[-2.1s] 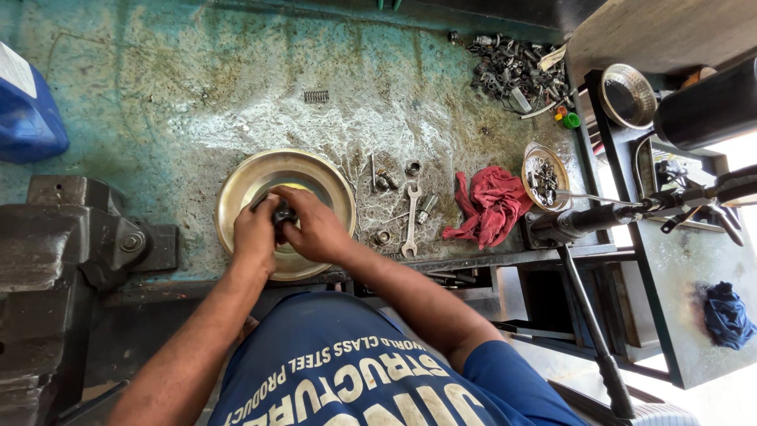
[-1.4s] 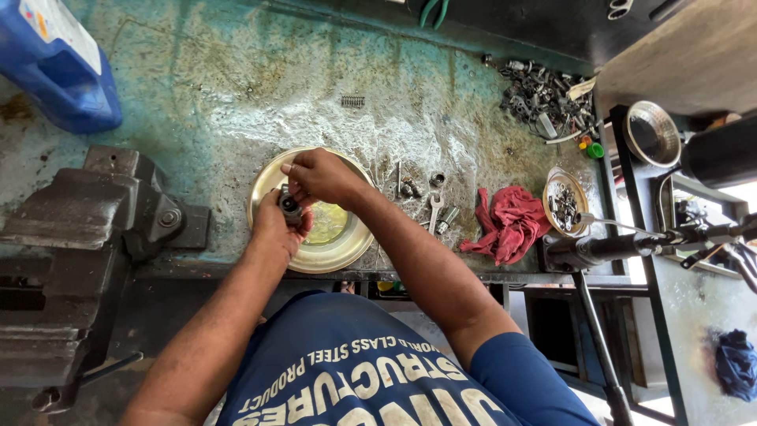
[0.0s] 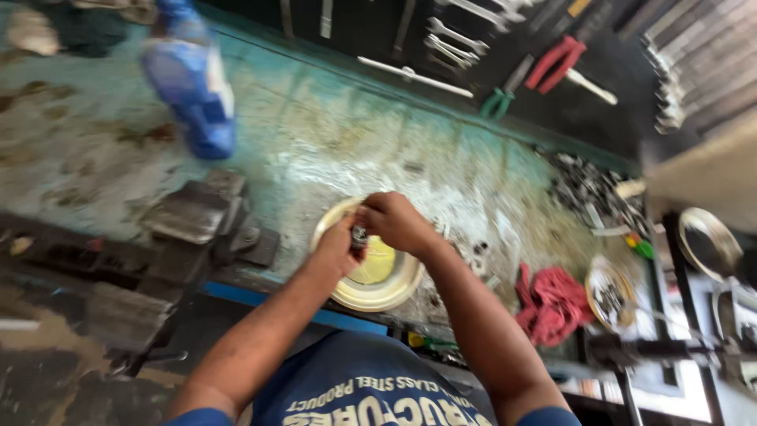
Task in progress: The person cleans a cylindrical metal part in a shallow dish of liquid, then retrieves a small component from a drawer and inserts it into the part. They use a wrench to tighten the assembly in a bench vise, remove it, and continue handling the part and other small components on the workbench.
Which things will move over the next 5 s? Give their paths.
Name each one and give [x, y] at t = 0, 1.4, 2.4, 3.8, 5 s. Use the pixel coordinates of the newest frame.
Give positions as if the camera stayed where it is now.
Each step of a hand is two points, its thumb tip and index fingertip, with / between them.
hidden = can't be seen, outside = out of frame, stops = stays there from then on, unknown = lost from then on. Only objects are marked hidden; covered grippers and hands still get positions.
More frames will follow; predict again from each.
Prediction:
dark cylindrical metal pump housing: [358, 235] [402, 187] [354, 246] [285, 184] [285, 184]
compartmented parts drawer: hidden hidden hidden outside [35, 241]
left hand: [353, 202]/[362, 212] [397, 195]/[424, 186] [354, 254]/[366, 228] [257, 253]/[242, 222] outside
right hand: [360, 212]/[361, 219] [412, 203]/[417, 174] [375, 251]/[377, 226] [359, 232]/[370, 214] [166, 218]/[186, 192]

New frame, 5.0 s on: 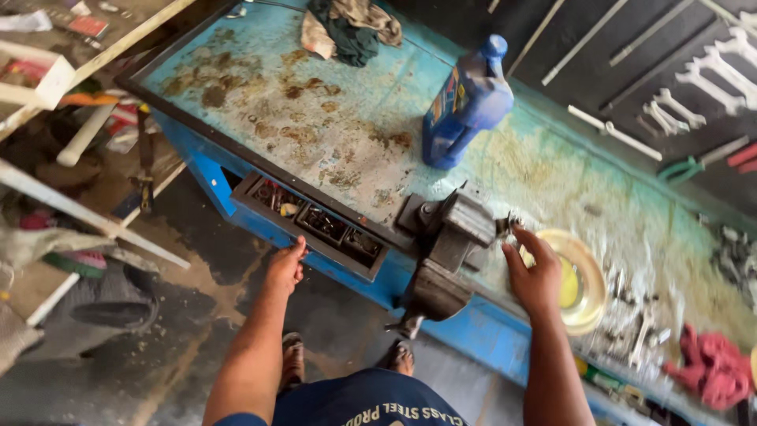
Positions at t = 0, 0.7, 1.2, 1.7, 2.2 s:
compartmented parts drawer: [310, 225] [280, 281] [298, 260] stops
left hand: [307, 228]/[309, 245] [228, 356]/[231, 367] [229, 349]/[204, 350] [286, 293]/[279, 277] [289, 263]/[287, 257]
right hand: [505, 247]/[516, 230] [455, 228]/[469, 217] [460, 229]/[473, 217] [463, 232]/[475, 223] [458, 231]/[472, 217]

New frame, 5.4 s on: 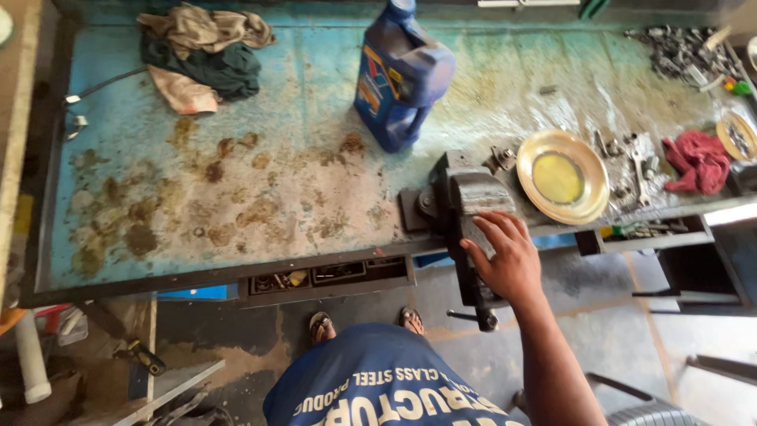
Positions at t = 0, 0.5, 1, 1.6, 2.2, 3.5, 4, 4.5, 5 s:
blue cardboard box: hidden hidden outside [306, 191] [266, 183] [230, 193] stops
clear plastic bag of parts: hidden hidden hidden hidden hidden [213, 185] [206, 198] [201, 189] [109, 165]
right hand: [465, 240]/[476, 219] [466, 232]/[476, 209] [459, 225]/[471, 204] [371, 172]/[351, 170] [298, 163]/[319, 147] [219, 85]/[188, 59] [246, 207]/[213, 179] [197, 173]/[191, 165] [218, 146]/[211, 131]

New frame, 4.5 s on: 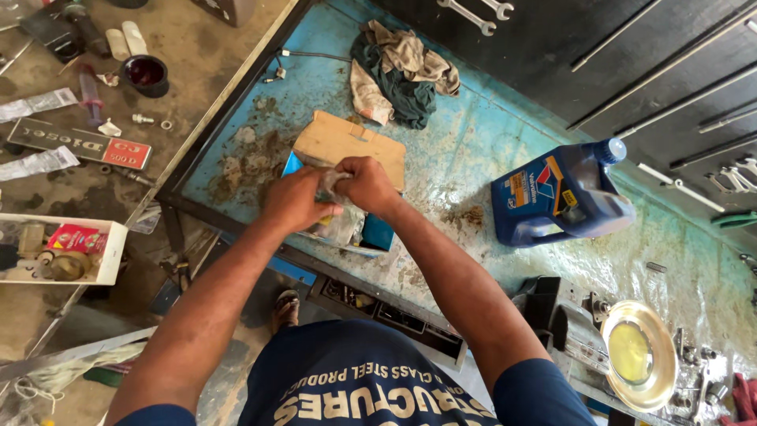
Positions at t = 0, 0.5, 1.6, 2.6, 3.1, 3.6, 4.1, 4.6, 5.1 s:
clear plastic bag of parts: [335, 201] [293, 152] [232, 157] hidden hidden hidden hidden hidden hidden
small metal roller sleeve: hidden hidden [350, 215] outside outside [596, 398] [607, 378] [617, 359] [626, 343]
left hand: [338, 210]/[324, 174] [294, 157]/[295, 140] [241, 207]/[179, 159] outside outside [604, 409]/[597, 395] [615, 346]/[608, 338] [617, 342]/[612, 331] [628, 351]/[625, 321]
right hand: [340, 187]/[337, 176] [378, 181]/[376, 163] [354, 209]/[351, 217] outside [630, 425]/[630, 425] [614, 362]/[609, 353] [633, 333]/[623, 334] [635, 337]/[626, 328] [637, 344]/[627, 333]

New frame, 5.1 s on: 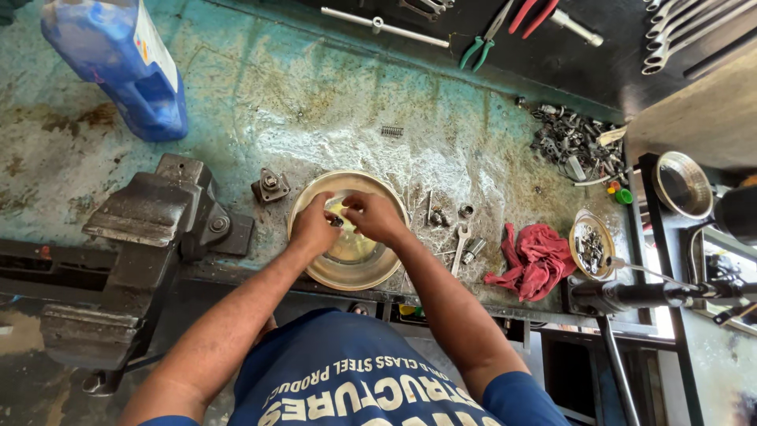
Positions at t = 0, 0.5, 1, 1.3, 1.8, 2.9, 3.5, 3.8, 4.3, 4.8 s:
dark cylindrical metal pump housing: [271, 186] [276, 181] [282, 177] [309, 195] [328, 211] [334, 216] [339, 214] [340, 216] [349, 218] [298, 216]
left hand: [341, 229]/[335, 196] [295, 199]/[282, 163] [278, 163]/[278, 157] [297, 165]/[314, 174] [320, 185]/[336, 191] [325, 189]/[341, 197] [332, 183]/[340, 195] [333, 188]/[346, 198] [344, 189]/[356, 200] [289, 190]/[308, 198]
right hand: [338, 216]/[338, 209] [348, 222]/[347, 209] [349, 209]/[340, 201] [353, 209]/[346, 200] [336, 228]/[342, 207] [344, 220]/[345, 212] [349, 215]/[351, 213] [352, 218]/[356, 216] [355, 224]/[358, 200] [367, 234]/[366, 230]

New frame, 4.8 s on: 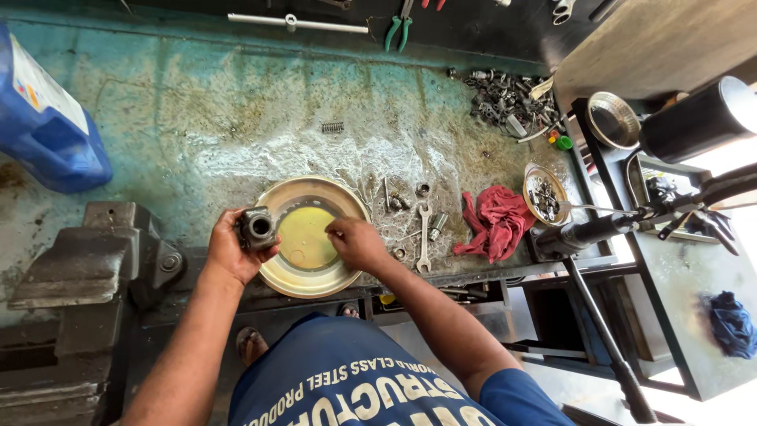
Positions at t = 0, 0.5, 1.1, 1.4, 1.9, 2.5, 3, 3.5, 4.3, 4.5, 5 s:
dark cylindrical metal pump housing: [257, 228] [256, 253] [259, 254] [281, 243] [293, 244] [290, 247] [287, 245] [278, 248] [269, 255] [266, 254] [252, 257]
small coil spring: [332, 127] [332, 127] [332, 127] [332, 127] [332, 127] [372, 190] [408, 249] hidden hidden hidden hidden
shallow round metal dish: [309, 237] [309, 237] [309, 237] [309, 237] [309, 237] [309, 237] [309, 237] [309, 237] [309, 237] [301, 239] [290, 242]
round metal cap nut: [422, 189] [418, 173] [413, 156] [427, 190] stops
left hand: [241, 205]/[263, 209] [235, 232]/[258, 233] [243, 234]/[265, 239] [267, 222]/[287, 228] [281, 222]/[300, 228] [278, 225]/[297, 231] [273, 224]/[293, 231] [264, 227]/[285, 232] [253, 233]/[275, 239] [250, 235]/[271, 240] [232, 238]/[256, 242]
right hand: [332, 231]/[331, 227] [343, 138]/[320, 111] [415, 138]/[408, 135] [465, 164]/[445, 186] [388, 187]/[387, 199] [397, 285]/[409, 277] [422, 237]/[400, 246] [410, 214]/[401, 234] [380, 232]/[367, 218] [354, 237]/[355, 213] [346, 209]/[346, 201]

